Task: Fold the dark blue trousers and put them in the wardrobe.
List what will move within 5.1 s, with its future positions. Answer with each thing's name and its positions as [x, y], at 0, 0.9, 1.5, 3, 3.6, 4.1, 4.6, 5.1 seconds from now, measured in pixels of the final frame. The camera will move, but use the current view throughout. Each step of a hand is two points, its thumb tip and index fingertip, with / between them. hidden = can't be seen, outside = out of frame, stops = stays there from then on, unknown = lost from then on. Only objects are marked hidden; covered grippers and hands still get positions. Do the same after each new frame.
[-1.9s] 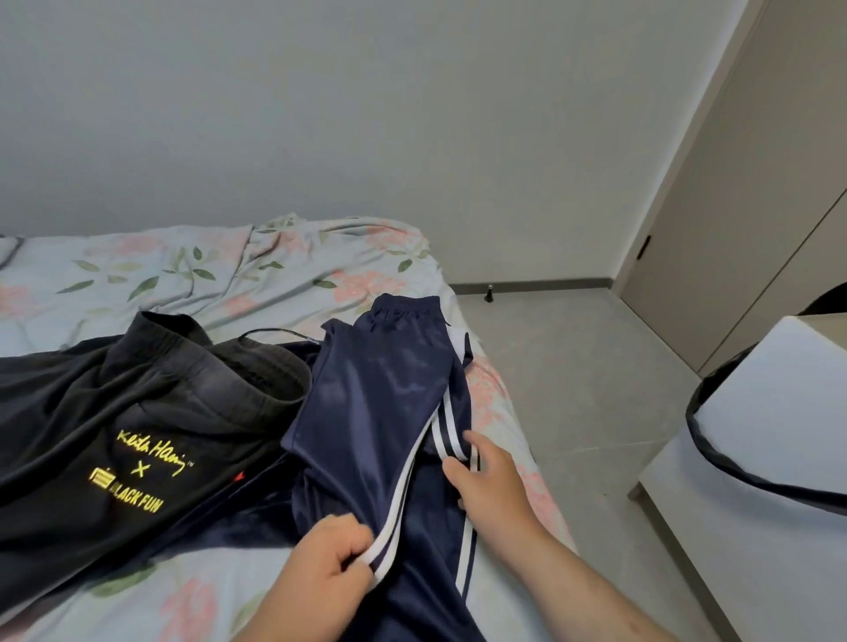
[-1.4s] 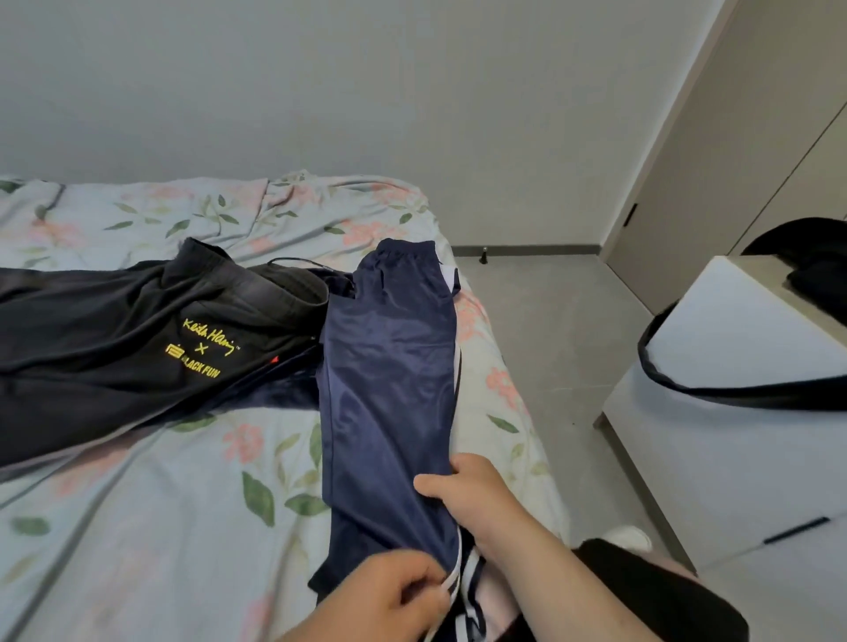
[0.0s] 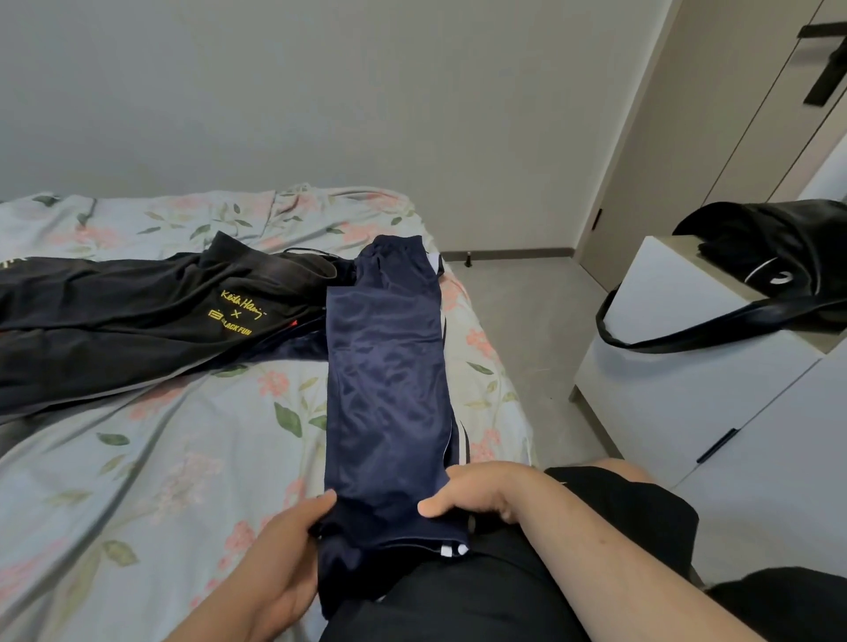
dark blue trousers with white stripes: [386, 408] [389, 325] [391, 342] outside outside [415, 303] [407, 337] [408, 370]
left hand: [344, 503]/[366, 504] [349, 326]/[357, 325] [356, 402]/[351, 410] outside unknown
right hand: [417, 505]/[415, 504] [424, 329]/[417, 323] [431, 397]/[425, 407] outside unknown

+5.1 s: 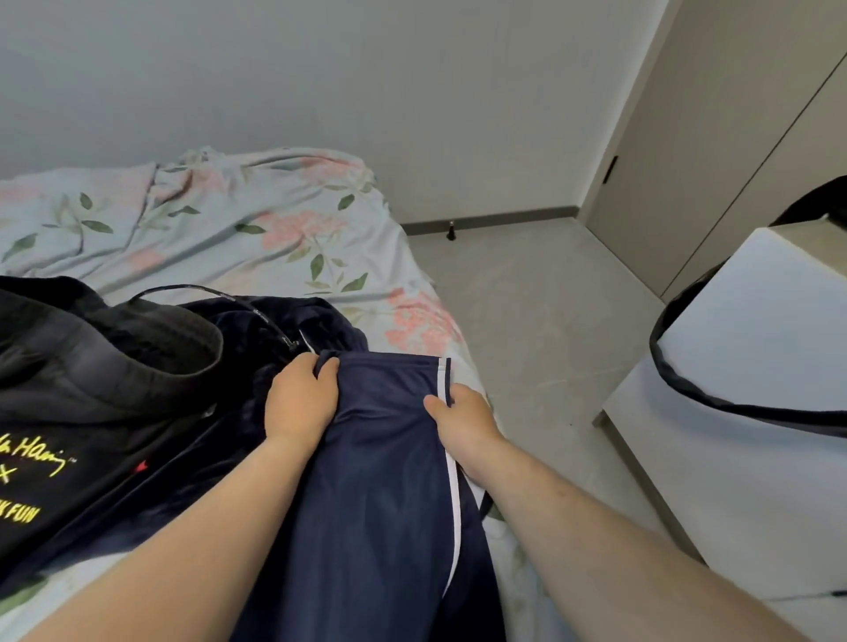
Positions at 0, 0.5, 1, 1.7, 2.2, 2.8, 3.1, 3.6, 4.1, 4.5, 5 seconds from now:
dark blue trousers with white stripes: [373, 510] [369, 586] outside outside outside outside outside outside outside outside outside
left hand: [328, 357]/[321, 385] [338, 456]/[325, 418] outside/[341, 597] outside/[348, 599] outside outside outside outside outside outside [261, 567]/[255, 569]
right hand: [429, 396]/[427, 405] [445, 496]/[437, 499] outside outside outside outside outside outside outside outside [469, 552]/[462, 528]

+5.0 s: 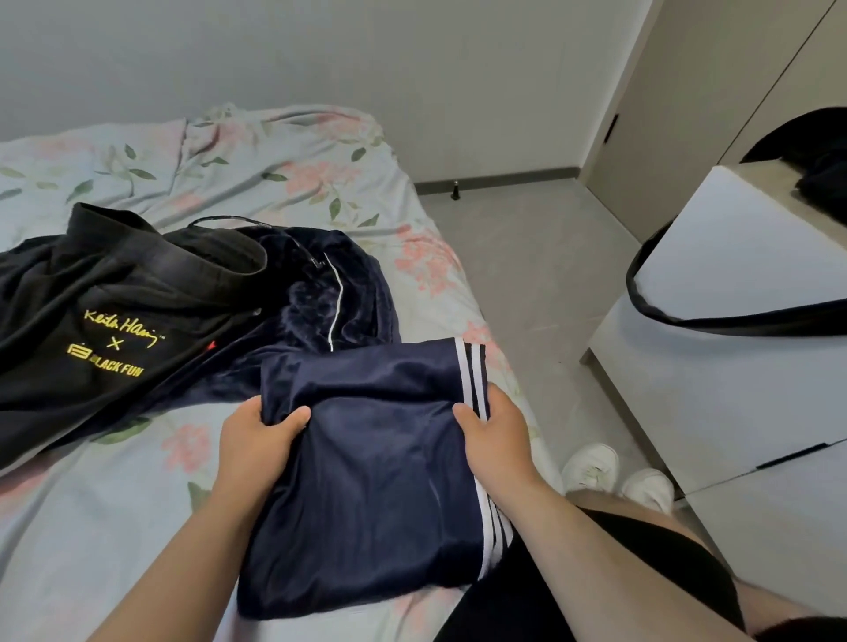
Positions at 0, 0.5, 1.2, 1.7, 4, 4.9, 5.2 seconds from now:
dark blue trousers with white stripes: [373, 477] [375, 520] [646, 562] outside hidden hidden hidden
left hand: [306, 410]/[302, 410] [334, 487]/[327, 488] [617, 531]/[577, 450] outside unknown
right hand: [460, 401]/[455, 386] [430, 466]/[421, 456] outside/[797, 536] unknown

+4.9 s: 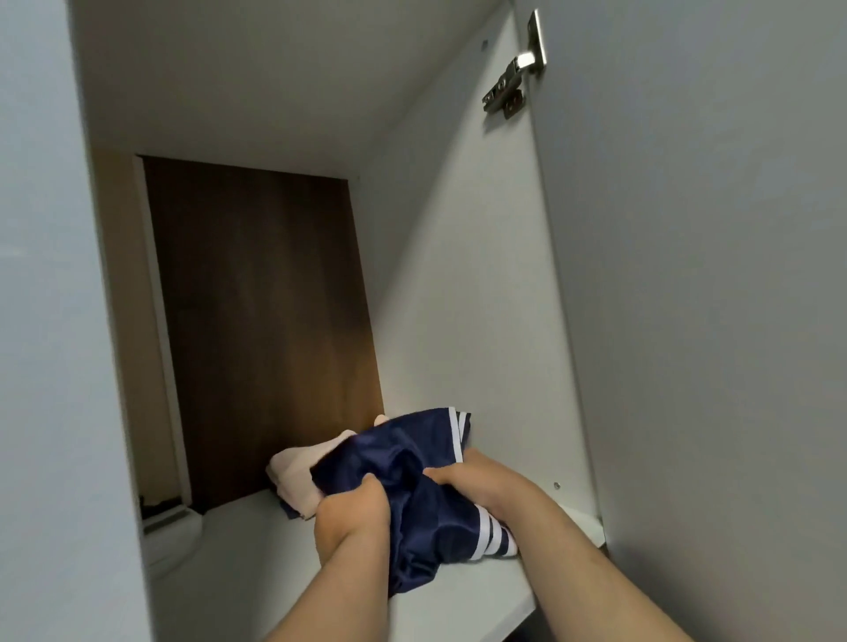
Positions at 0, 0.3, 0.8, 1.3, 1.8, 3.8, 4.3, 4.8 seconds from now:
dark blue trousers with white stripes: [413, 492] [406, 442] [359, 406] [352, 454] [352, 462] [351, 508] hidden hidden
left hand: [366, 478]/[349, 506] [351, 433]/[342, 451] [324, 406]/[317, 429] [313, 450]/[293, 432] [349, 446]/[329, 444] unknown
right hand: [423, 477]/[419, 463] [433, 437]/[429, 403] [389, 393]/[384, 371] [373, 420]/[382, 395] [356, 438]/[359, 433] outside outside outside

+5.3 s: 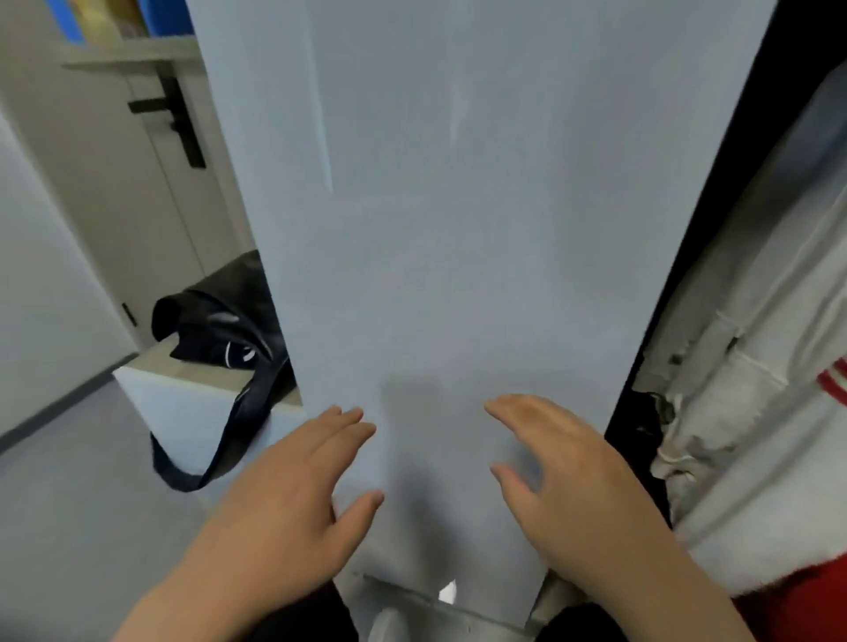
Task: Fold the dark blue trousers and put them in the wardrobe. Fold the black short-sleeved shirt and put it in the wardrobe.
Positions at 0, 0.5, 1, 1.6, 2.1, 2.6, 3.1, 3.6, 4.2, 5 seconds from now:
left hand: [386, 494]/[381, 419] outside unknown
right hand: [493, 479]/[482, 414] [231, 592]/[194, 539] outside unknown

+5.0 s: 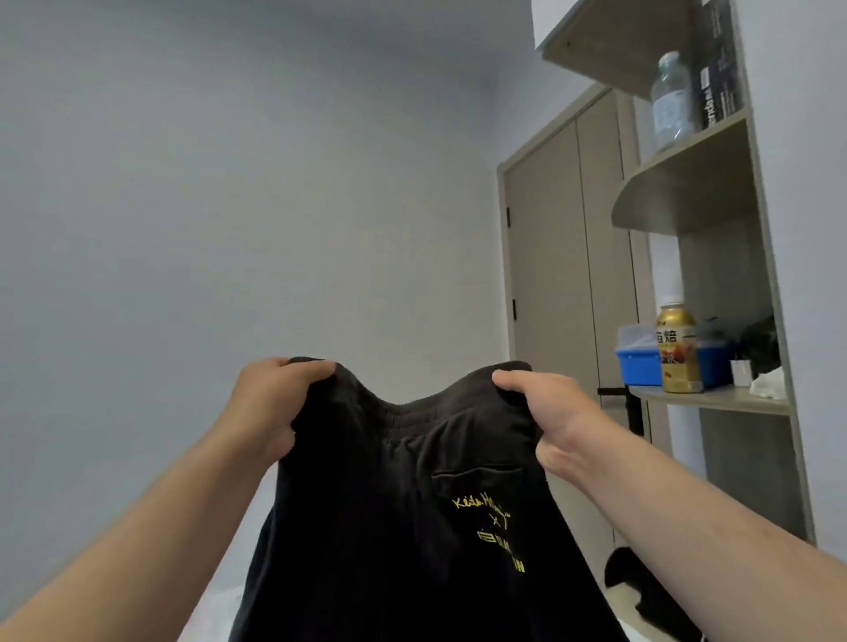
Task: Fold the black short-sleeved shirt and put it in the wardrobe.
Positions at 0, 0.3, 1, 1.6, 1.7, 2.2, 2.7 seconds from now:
black trousers with yellow lettering: [417, 523] [457, 523] [455, 556] outside outside outside outside
left hand: [336, 370]/[335, 374] [418, 343]/[443, 382] [365, 480]/[404, 487] [130, 503]/[170, 485] [160, 576]/[194, 534] outside outside
right hand: [485, 383]/[485, 386] [441, 362]/[433, 389] [475, 406]/[455, 410] [353, 535]/[307, 530] [357, 638]/[309, 619] outside outside

